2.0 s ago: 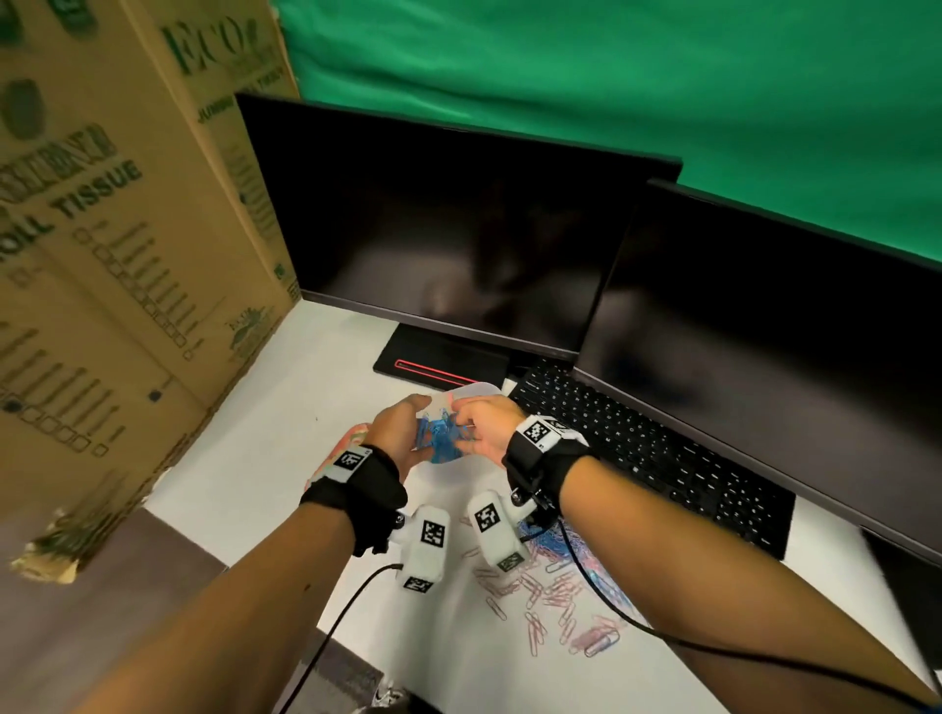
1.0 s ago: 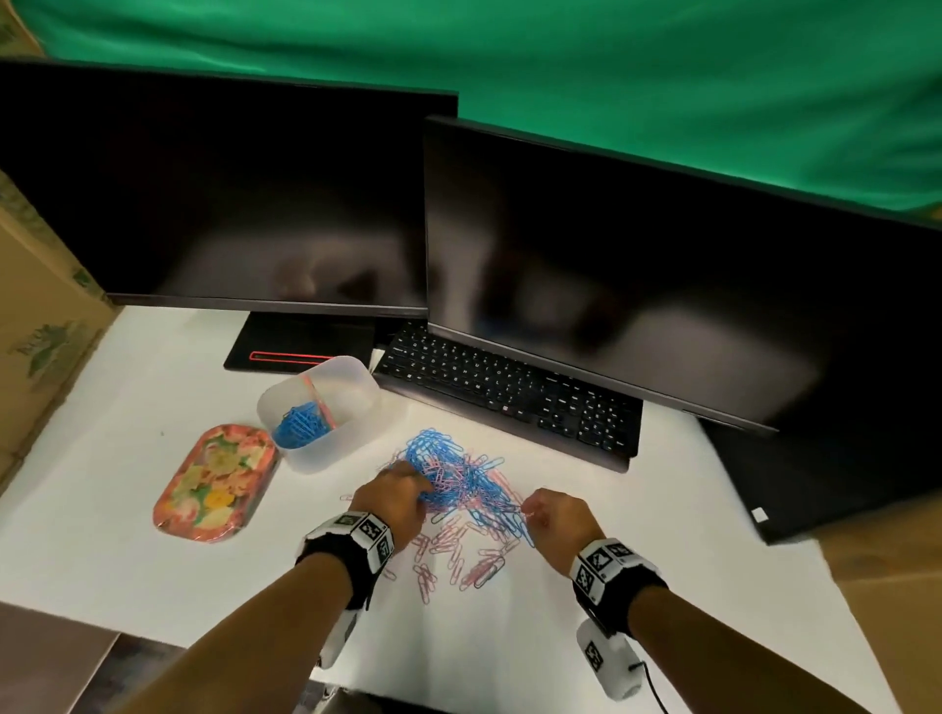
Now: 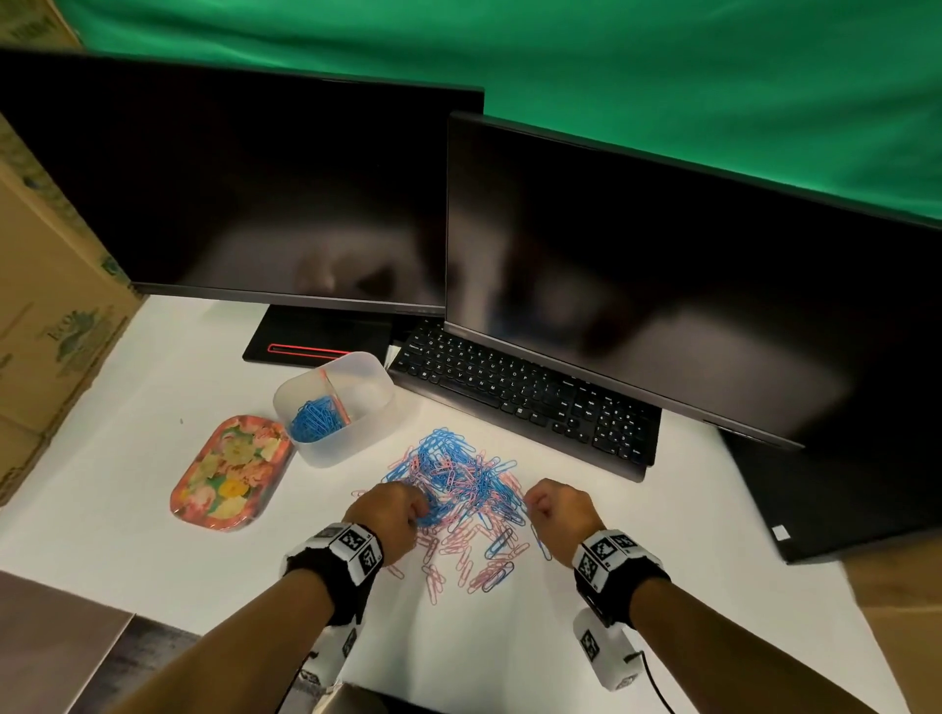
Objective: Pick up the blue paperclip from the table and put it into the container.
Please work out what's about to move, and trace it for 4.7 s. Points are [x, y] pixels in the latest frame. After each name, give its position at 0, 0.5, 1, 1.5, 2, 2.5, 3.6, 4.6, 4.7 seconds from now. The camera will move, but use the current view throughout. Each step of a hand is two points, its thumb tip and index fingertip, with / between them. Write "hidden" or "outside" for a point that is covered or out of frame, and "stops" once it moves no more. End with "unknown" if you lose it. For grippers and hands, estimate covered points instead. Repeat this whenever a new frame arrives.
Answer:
bunch of blue paperclips: hidden [536, 498] [534, 504] [532, 511] [529, 518] [527, 531] hidden [350, 422] [333, 415]
bunch of blue paperclips: hidden hidden hidden hidden [421, 484] [391, 501] hidden [298, 415] [299, 419]
left hand: [404, 517]/[426, 510] [409, 514]/[420, 517] [426, 504]/[435, 501] [427, 495]/[433, 498] [416, 484]/[439, 482] [396, 487]/[399, 491] [411, 515]/[415, 519] [293, 373]/[310, 391] [289, 371]/[300, 392]
right hand: [538, 505]/[524, 502] [543, 506]/[535, 501] [506, 535]/[492, 529] [503, 531]/[497, 537] [520, 512]/[504, 500] [503, 544]/[502, 542] [508, 570]/[511, 566] [328, 406]/[319, 411] [317, 400]/[312, 401]

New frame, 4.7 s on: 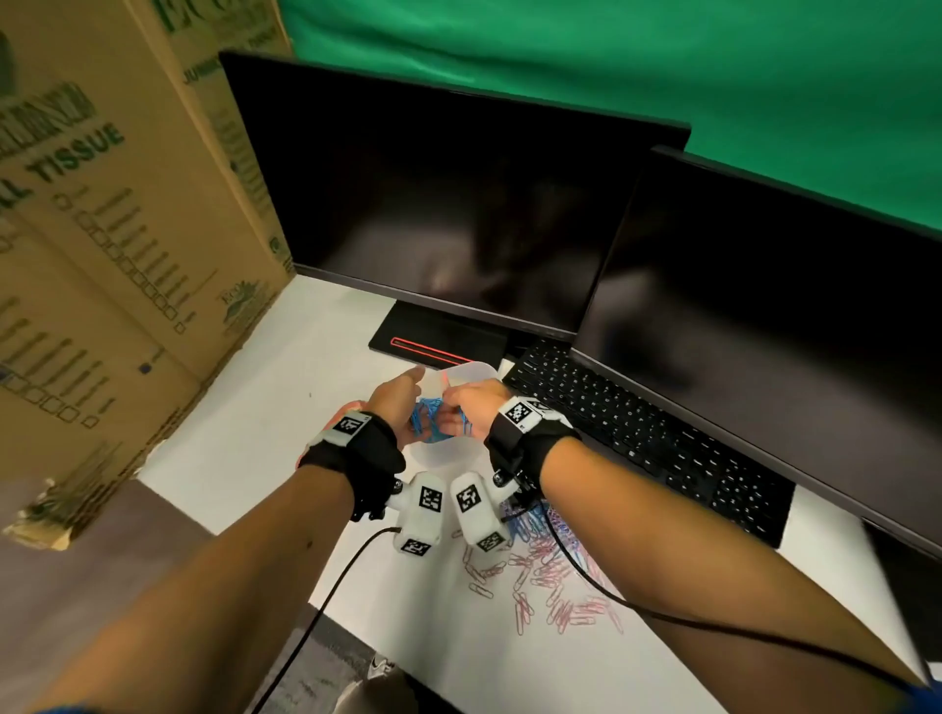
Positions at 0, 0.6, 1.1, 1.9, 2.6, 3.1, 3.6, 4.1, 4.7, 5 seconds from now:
bunch of blue paperclips: hidden hidden hidden hidden [611, 477] [646, 487] hidden hidden [548, 439] [453, 387]
left hand: [422, 371]/[424, 391] [500, 487]/[513, 481] [490, 544]/[506, 532] [516, 473]/[518, 457] [541, 459]/[528, 434] [522, 464]/[532, 438] [523, 456]/[518, 441] [519, 464]/[515, 449] [431, 403]/[438, 407] [402, 406]/[415, 397]
right hand: [442, 404]/[436, 404] [558, 485]/[539, 470] [560, 566]/[551, 545] [544, 470]/[533, 465] [611, 476]/[603, 456] [620, 480]/[625, 492] [588, 483]/[563, 462] [578, 480]/[572, 474] [550, 443]/[549, 447] [455, 390]/[460, 401]

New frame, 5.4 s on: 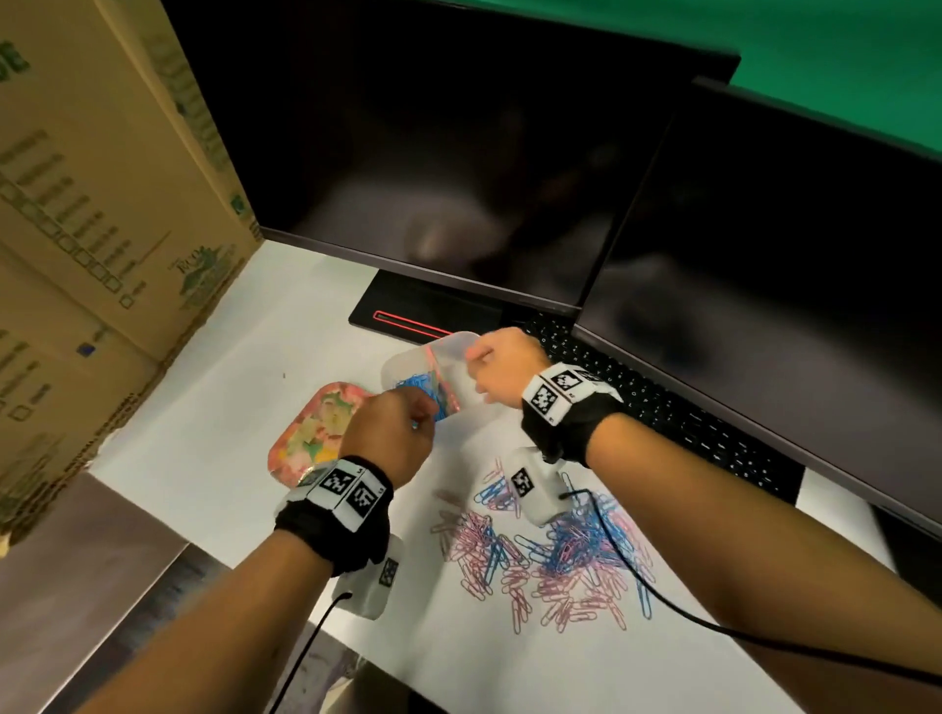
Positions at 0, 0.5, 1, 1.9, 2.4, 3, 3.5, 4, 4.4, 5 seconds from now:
left hand: [424, 419]/[436, 412] [507, 488]/[521, 479] [498, 469]/[490, 452] [456, 474]/[469, 468] [457, 461]/[454, 462] [467, 474]/[476, 460] [466, 457]/[475, 464] [512, 500]/[525, 492] [516, 505]/[512, 496] [507, 489]/[516, 485]
right hand: [480, 371]/[468, 374] [562, 504]/[566, 487] [532, 483]/[539, 464] [486, 484]/[482, 468] [489, 473]/[487, 473] [547, 466]/[544, 445] [551, 458]/[551, 460] [534, 457]/[534, 460] [580, 463]/[564, 445] [552, 491]/[550, 494]

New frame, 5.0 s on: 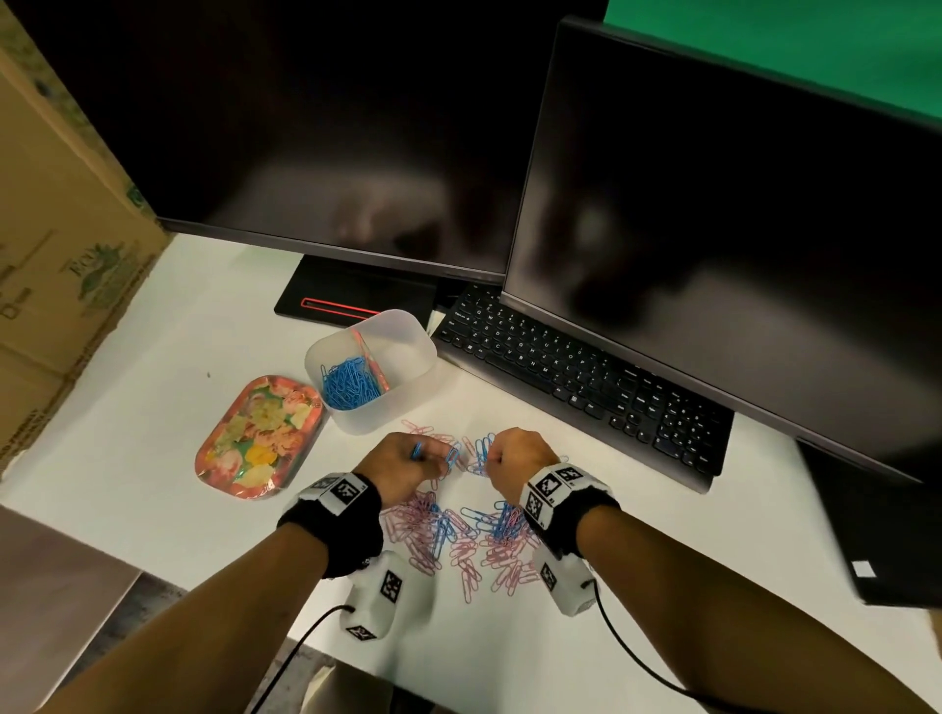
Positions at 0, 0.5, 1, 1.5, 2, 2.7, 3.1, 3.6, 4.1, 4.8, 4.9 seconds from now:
bunch of blue paperclips: [528, 445] [531, 448] [538, 447] [555, 455] [553, 458] [361, 369] hidden hidden hidden hidden hidden
left hand: [446, 464]/[454, 458] [440, 427]/[440, 441] [491, 457]/[479, 450] [473, 450]/[458, 435] [457, 446]/[455, 443] [331, 380]/[327, 397] [333, 359]/[341, 361] [464, 445]/[474, 438] [452, 468]/[448, 455] [408, 486]/[426, 479] [411, 481]/[422, 483]
right hand: [494, 460]/[494, 464] [510, 432]/[514, 433] [531, 424]/[524, 421] [538, 429]/[535, 430] [534, 434]/[531, 435] [345, 346]/[345, 345] [440, 365]/[428, 367] [572, 468]/[553, 457] [529, 513]/[510, 507] [562, 531]/[559, 524] [557, 520]/[556, 520]

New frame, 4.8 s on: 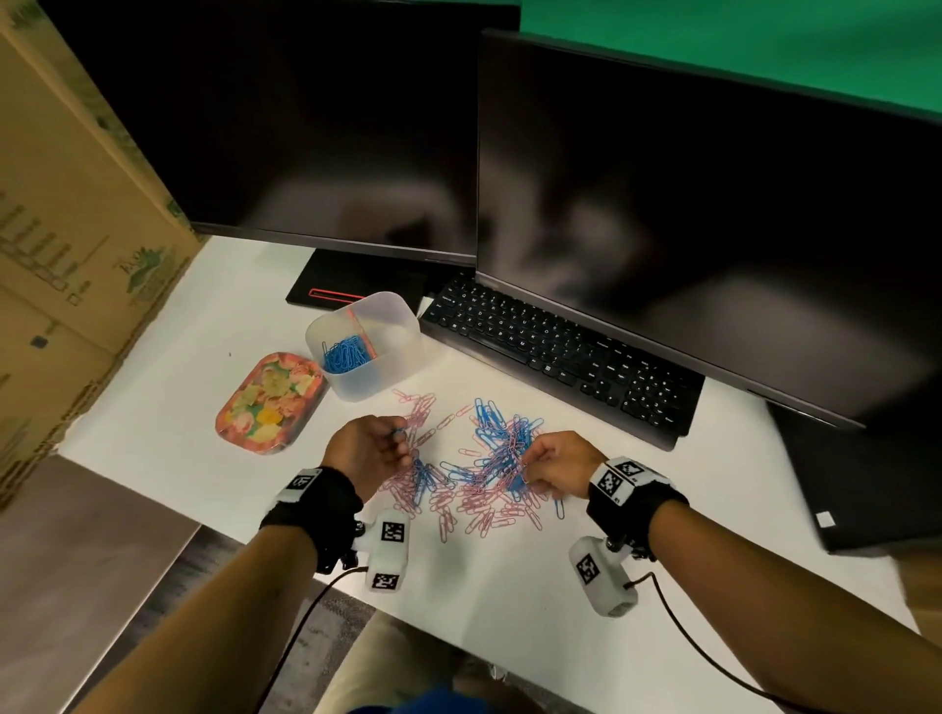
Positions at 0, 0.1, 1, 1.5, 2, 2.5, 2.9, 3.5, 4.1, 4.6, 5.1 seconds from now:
bunch of blue paperclips: hidden [399, 435] hidden hidden [377, 456] [388, 447] [397, 440] [410, 430] hidden hidden [387, 431]
left hand: [389, 436]/[404, 429] [391, 430]/[399, 431] [418, 482]/[413, 484] [387, 463]/[402, 440] [382, 443]/[393, 433] [419, 466]/[430, 460] [417, 465]/[432, 460] [396, 440]/[410, 426] [402, 435]/[406, 439] [415, 420]/[414, 418] [395, 407]/[398, 405]
right hand: [528, 478]/[525, 472] [524, 469]/[522, 468] [513, 492]/[524, 496] [471, 477]/[463, 455] [455, 468]/[452, 454] [470, 437]/[467, 440] [474, 422]/[456, 424] [465, 447]/[461, 445] [471, 448]/[451, 435] [471, 449]/[458, 437] [463, 424]/[451, 430]

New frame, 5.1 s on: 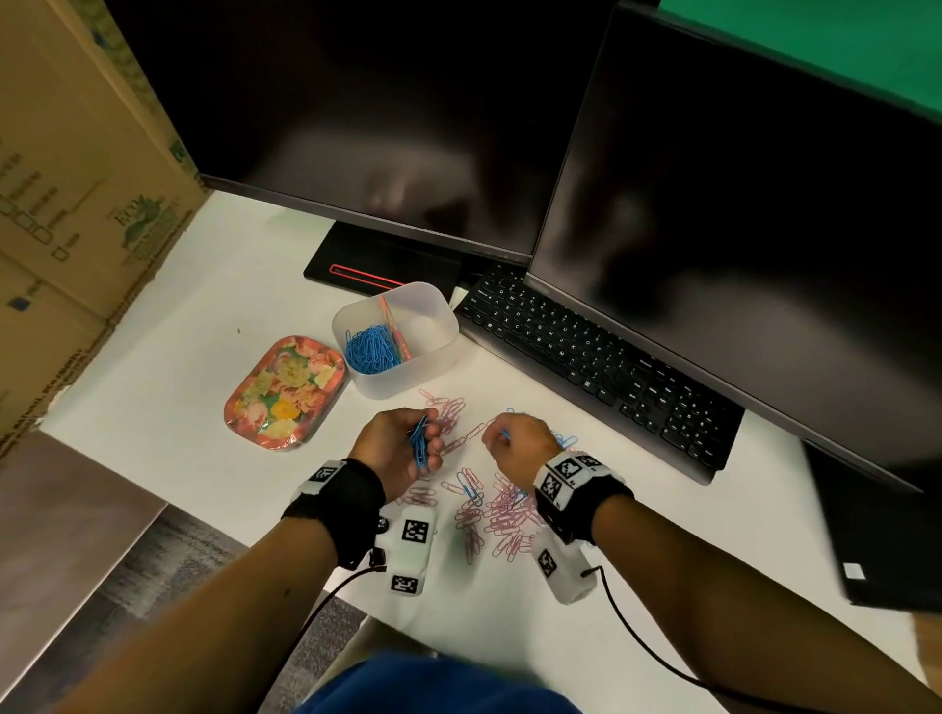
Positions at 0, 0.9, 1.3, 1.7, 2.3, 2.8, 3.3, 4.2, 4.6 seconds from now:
bunch of blue paperclips: [419, 443] hidden hidden hidden hidden [400, 410] [355, 357] hidden hidden
bunch of blue paperclips: [505, 437] [505, 467] [505, 482] hidden hidden hidden [416, 341] hidden hidden
left hand: [429, 417]/[434, 417] [437, 459]/[441, 457] [426, 455]/[435, 451] [421, 458]/[430, 453] [418, 455]/[420, 453] [436, 418]/[430, 421] [364, 325]/[372, 315] [455, 465]/[468, 451] [490, 498]/[516, 485]
right hand: [498, 440]/[484, 444] [490, 453]/[473, 464] [470, 451]/[477, 470] [468, 475]/[466, 481] [480, 470]/[482, 463] [471, 443]/[475, 456] [398, 325]/[396, 330] [604, 467]/[596, 437] [572, 509]/[555, 480]

